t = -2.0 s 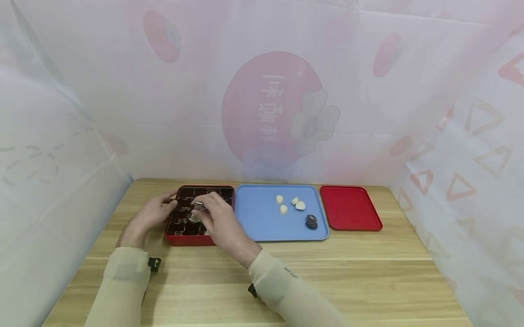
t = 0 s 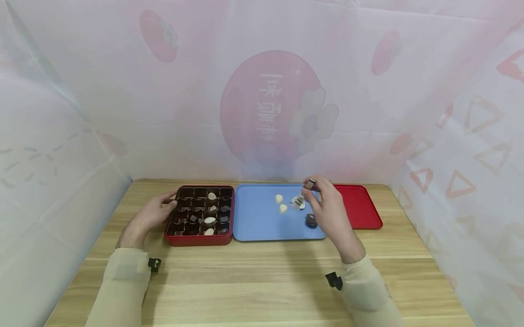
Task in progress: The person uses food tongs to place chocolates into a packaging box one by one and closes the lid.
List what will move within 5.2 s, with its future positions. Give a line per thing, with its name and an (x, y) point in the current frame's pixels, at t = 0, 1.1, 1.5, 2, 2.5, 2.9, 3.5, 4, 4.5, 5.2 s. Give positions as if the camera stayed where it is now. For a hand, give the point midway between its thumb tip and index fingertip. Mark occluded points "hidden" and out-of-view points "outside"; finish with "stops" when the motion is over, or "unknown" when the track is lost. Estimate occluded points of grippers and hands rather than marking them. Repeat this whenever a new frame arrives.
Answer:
small metal food tongs: (304, 193) (316, 207) (315, 206) (303, 202) (284, 199) (264, 197) (242, 195) (223, 196) (206, 197) (203, 197)
dark round chocolate: (310, 218) (310, 218) (309, 220) (295, 213) (275, 209) (255, 204) (233, 202) (214, 205) (198, 206) (196, 208)
right hand: (295, 189) (310, 196) (308, 198) (295, 194) (276, 193) (256, 191) (235, 188) (218, 188) (202, 189) (195, 187)

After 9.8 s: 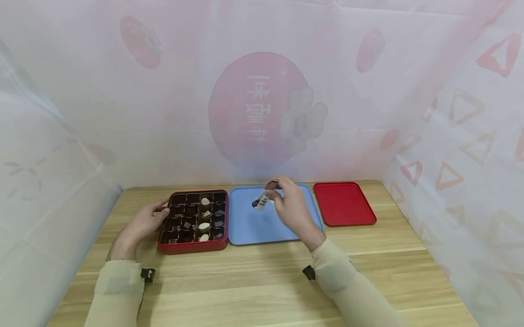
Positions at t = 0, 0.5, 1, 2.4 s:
small metal food tongs: (266, 195) (242, 189) (215, 191) (214, 191)
dark oval chocolate: (255, 203) (231, 197) (203, 198) hidden
right hand: (259, 188) (236, 183) (211, 184) (210, 183)

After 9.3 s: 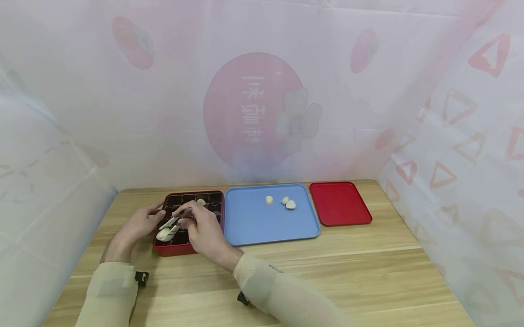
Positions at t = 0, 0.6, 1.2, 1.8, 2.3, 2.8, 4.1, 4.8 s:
small metal food tongs: (174, 223) (190, 213) (231, 195) (270, 186) (287, 187) (293, 190) (283, 190) (247, 190)
small white chocolate: (285, 200) (285, 200) (285, 200) (285, 200) (285, 200) (285, 200) (275, 199) (237, 197)
right hand: (171, 216) (187, 204) (228, 189) (265, 179) (282, 180) (287, 182) (279, 183) (244, 184)

